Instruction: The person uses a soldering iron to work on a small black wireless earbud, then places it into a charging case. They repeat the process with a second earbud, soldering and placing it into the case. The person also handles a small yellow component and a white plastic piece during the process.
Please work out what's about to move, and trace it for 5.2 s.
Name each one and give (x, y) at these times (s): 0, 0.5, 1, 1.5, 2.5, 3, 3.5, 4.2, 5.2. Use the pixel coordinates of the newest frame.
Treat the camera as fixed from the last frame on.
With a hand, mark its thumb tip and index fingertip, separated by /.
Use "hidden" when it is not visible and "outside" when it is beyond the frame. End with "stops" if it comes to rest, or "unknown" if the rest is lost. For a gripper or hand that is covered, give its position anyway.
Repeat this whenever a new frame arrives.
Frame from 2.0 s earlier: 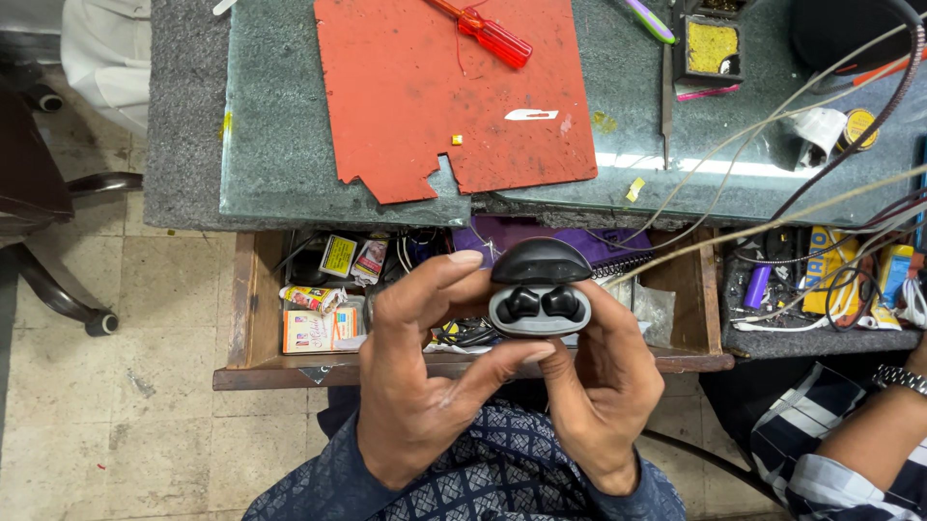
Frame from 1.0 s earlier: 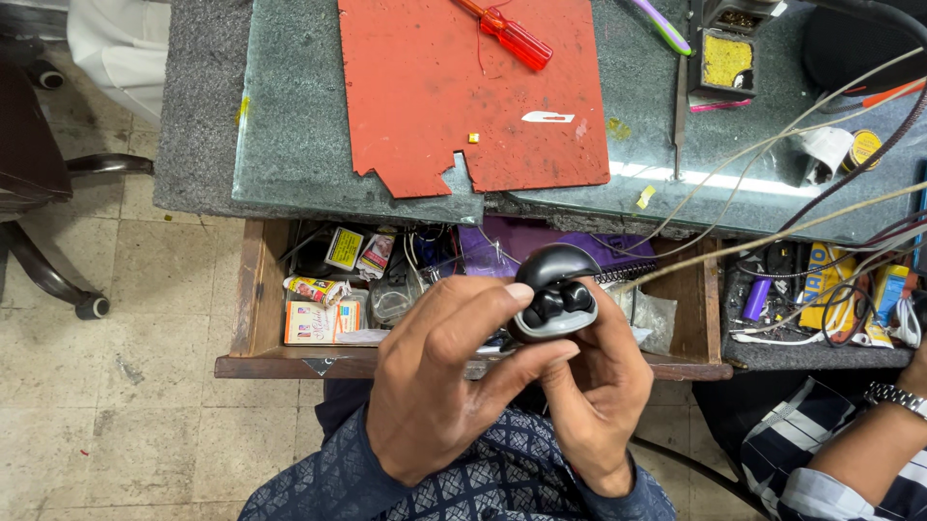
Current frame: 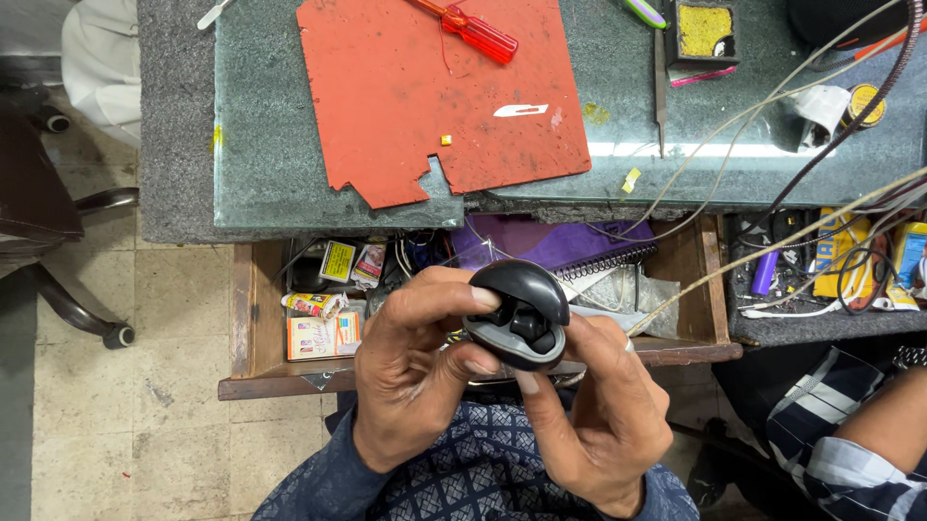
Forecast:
black earbud charging case: (517, 314) (513, 317) (516, 313) (508, 303) (492, 284) (483, 290) (487, 293) (491, 289) (512, 221)
black wireless earbud: (495, 314) (492, 316) (492, 309) hidden hidden hidden (467, 303) (467, 288) (393, 239)
left hand: (494, 360)/(477, 302) (488, 359)/(473, 304) (491, 352)/(450, 254) (494, 338)/(463, 263) (468, 294)/(477, 245) (440, 279)/(474, 250) (426, 268)/(421, 242) (464, 301)/(462, 272) (359, 236)/(390, 217)
right hand: (521, 364)/(561, 312) (523, 363)/(562, 315) (524, 360)/(561, 313) (511, 351)/(564, 278) (508, 324)/(543, 262) (508, 329)/(537, 271) (521, 328)/(546, 281) (535, 309)/(554, 288) (534, 249)/(558, 205)

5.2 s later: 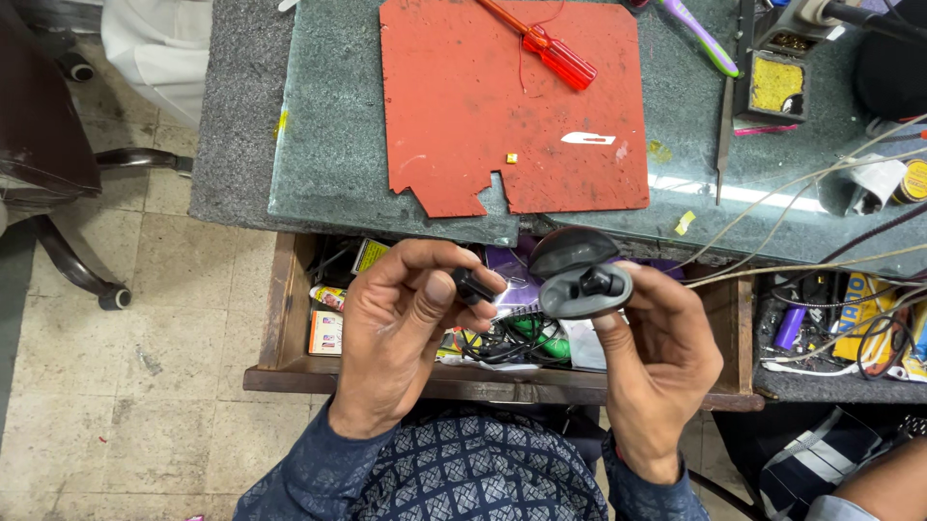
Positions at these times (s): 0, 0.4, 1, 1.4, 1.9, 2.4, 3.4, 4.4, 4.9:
black earbud charging case: (581, 275) (574, 310) (567, 317) (566, 317) (561, 320) (561, 320) (562, 330) (527, 275) (656, 124)
black wireless earbud: (472, 287) (531, 332) (549, 347) (553, 360) (550, 354) (552, 364) (550, 369) (520, 263) (479, 92)
left hand: (442, 281)/(469, 262) (517, 351)/(510, 319) (553, 389)/(529, 324) (573, 402)/(553, 341) (564, 403)/(542, 336) (570, 407)/(563, 358) (562, 411)/(542, 361) (515, 273)/(517, 245) (469, 113)/(472, 76)
right hand: (600, 307)/(632, 267) (603, 332)/(628, 305) (596, 348)/(618, 320) (594, 362)/(624, 328) (588, 375)/(629, 344) (589, 378)/(630, 345) (588, 384)/(628, 358) (606, 274)/(600, 253) (693, 116)/(720, 70)

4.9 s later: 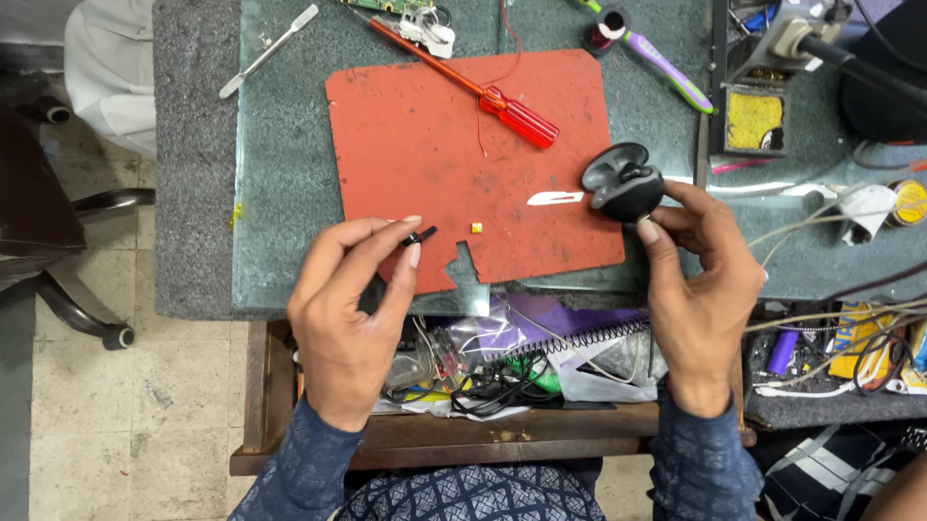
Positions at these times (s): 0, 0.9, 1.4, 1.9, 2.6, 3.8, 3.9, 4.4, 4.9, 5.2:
black earbud charging case: (624, 185) (655, 147) stops
black wireless earbud: (417, 237) (437, 159) (466, 125) (476, 126) stops
silver scalpel blade: (555, 198) (547, 208) (543, 213) (522, 208) (530, 201) (532, 193) (532, 192) (530, 187) (532, 192) (536, 197)
left hand: (410, 257)/(408, 224) (437, 172)/(438, 142) (465, 135)/(457, 112) (474, 135)/(468, 114) (475, 133)/(468, 111) (462, 134)/(466, 116) (461, 135)/(466, 116) (455, 136)/(467, 116) (466, 136)/(470, 119) (472, 137)/(468, 121)
right hand: (648, 227)/(671, 185) (559, 166)/(552, 146) (502, 152)/(510, 134) (501, 144)/(506, 131) (499, 135)/(504, 125) stops

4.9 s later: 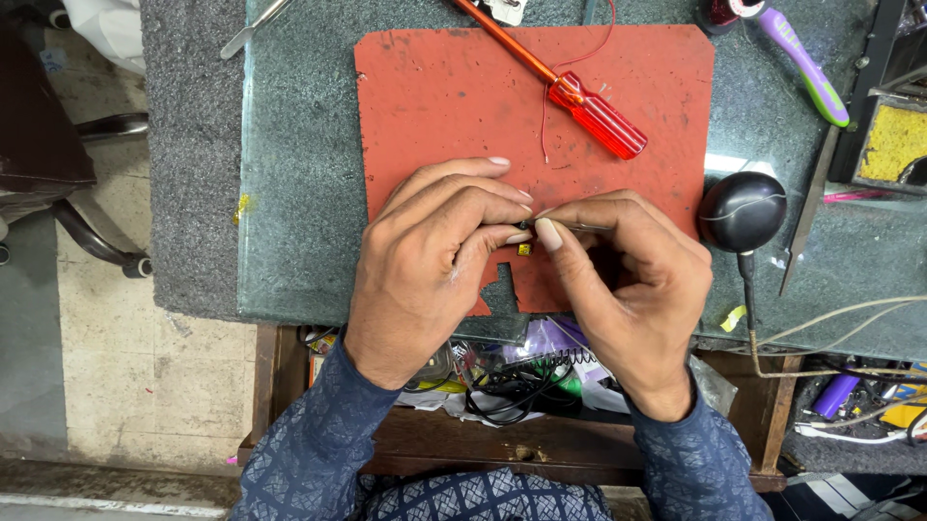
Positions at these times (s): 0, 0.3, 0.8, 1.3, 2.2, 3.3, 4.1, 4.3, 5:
silver scalpel blade: (575, 226) (580, 233) (579, 235) (578, 240) (577, 243) (605, 240) (577, 249) stops
right hand: (550, 226)/(554, 222) (551, 227)/(558, 219) (549, 226)/(558, 219) (548, 230)/(558, 223) (549, 235)/(560, 228) (569, 229)/(574, 226) (548, 239)/(563, 230) stops

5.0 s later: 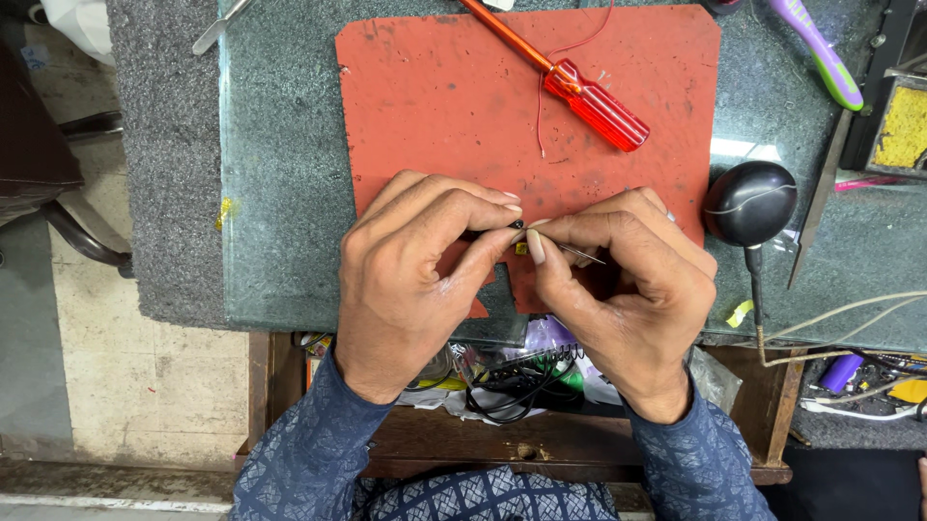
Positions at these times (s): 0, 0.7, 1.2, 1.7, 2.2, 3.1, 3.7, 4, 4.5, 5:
silver scalpel blade: (571, 249) (574, 247) (572, 252) (571, 250) (568, 252) (565, 259) (587, 246) (572, 251) (566, 251) (553, 260)
left hand: (511, 232)/(500, 218) (511, 230)/(499, 219) (509, 236)/(498, 229) (509, 237)/(496, 233) (507, 238)/(494, 235) (508, 238)/(493, 234) (510, 233)/(491, 225) (512, 233)/(494, 226) (514, 233)/(491, 228) (513, 244)/(489, 235)
right hand: (538, 242)/(552, 233) (538, 239)/(553, 229) (534, 245)/(551, 236) (530, 245)/(549, 239) (528, 247)/(548, 239) (528, 248)/(548, 240) (556, 240)/(565, 224) (545, 243)/(558, 228) (539, 246)/(551, 227) (573, 232)/(581, 222)

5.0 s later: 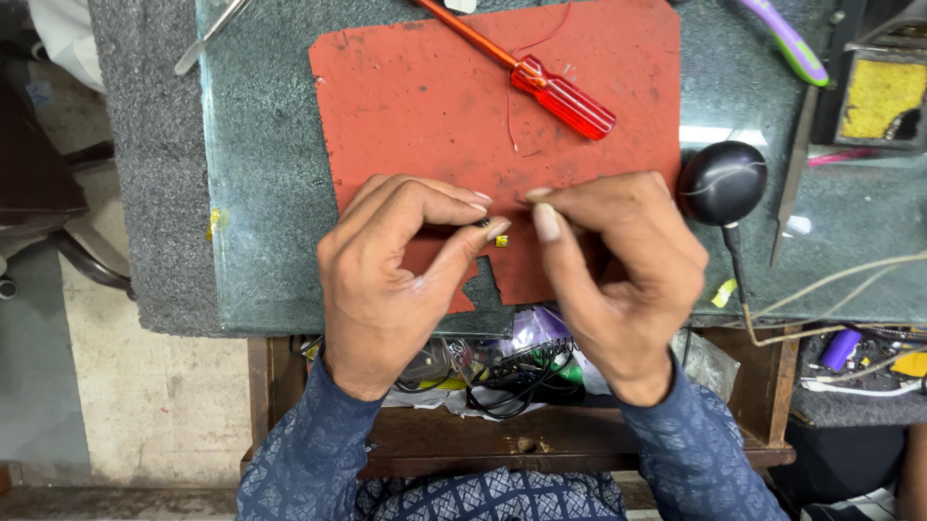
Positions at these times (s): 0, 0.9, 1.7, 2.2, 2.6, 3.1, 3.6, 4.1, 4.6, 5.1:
black earbud charging case: (723, 182) (645, 340) outside outside outside outside outside outside outside outside
black wireless earbud: (481, 223) (474, 491) outside outside outside outside outside outside outside outside
silver scalpel blade: (537, 249) (515, 266) stops
left hand: (486, 226)/(462, 217) (481, 519)/(494, 453) outside outside outside outside outside outside outside outside
right hand: (542, 211)/(548, 200) (644, 435)/(716, 416) outside outside outside outside outside outside outside outside

